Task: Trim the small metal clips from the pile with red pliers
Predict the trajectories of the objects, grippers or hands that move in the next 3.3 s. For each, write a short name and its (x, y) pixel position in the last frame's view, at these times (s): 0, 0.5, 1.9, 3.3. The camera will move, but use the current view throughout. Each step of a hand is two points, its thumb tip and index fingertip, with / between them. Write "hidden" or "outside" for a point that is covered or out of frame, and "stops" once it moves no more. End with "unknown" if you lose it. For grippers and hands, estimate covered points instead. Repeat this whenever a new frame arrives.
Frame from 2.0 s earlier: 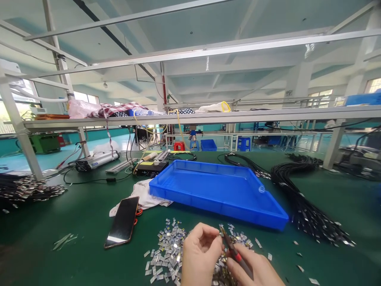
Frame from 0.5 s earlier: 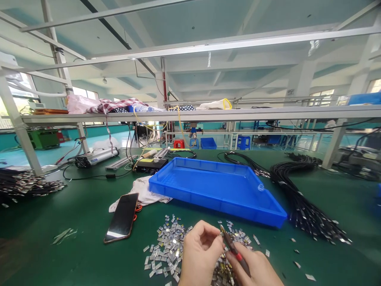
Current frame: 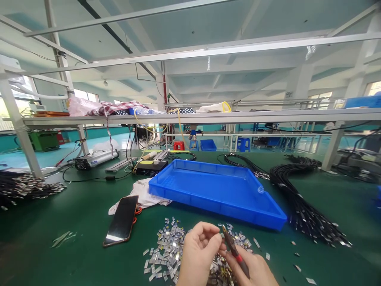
red-handled cutting pliers: (233, 249) (236, 248) (250, 229) (246, 230)
small silver metal clip: (221, 234) (214, 229) hidden hidden
left hand: (224, 234)/(221, 234) (214, 226)/(215, 226) (211, 256)/(217, 260) (215, 230)/(213, 230)
right hand: (224, 251)/(221, 260) (228, 247)/(231, 261) (243, 232)/(243, 243) (241, 234)/(242, 249)

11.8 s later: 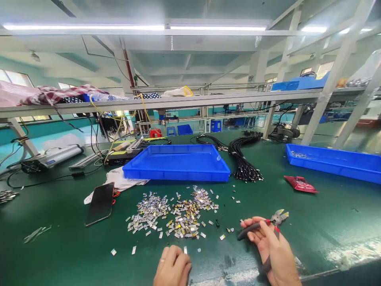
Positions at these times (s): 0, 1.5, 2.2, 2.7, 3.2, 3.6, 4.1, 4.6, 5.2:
left hand: (182, 257)/(185, 264) (214, 234)/(222, 235) (174, 261)/(178, 269) (176, 252)/(182, 255) (174, 238)/(180, 242) (165, 239)/(172, 242) (154, 241)/(158, 249) (173, 240)/(177, 247) (159, 238)/(164, 243)

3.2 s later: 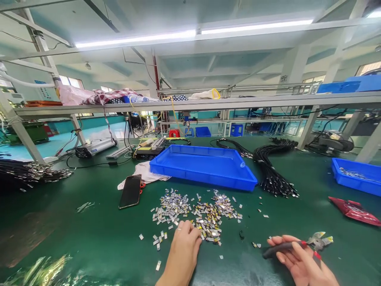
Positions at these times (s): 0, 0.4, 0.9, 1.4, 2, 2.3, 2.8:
left hand: (197, 236)/(203, 241) (189, 234)/(195, 240) (178, 234)/(181, 242) (196, 238)/(199, 246) (183, 232)/(186, 239) (189, 230)/(194, 233) (185, 227)/(188, 231)

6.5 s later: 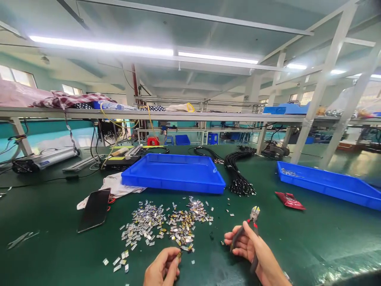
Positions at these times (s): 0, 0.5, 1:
red-handled cutting pliers: (251, 224) (223, 209) (243, 223)
right hand: (243, 221)/(235, 231) (223, 215)/(228, 228) (236, 225)/(235, 233)

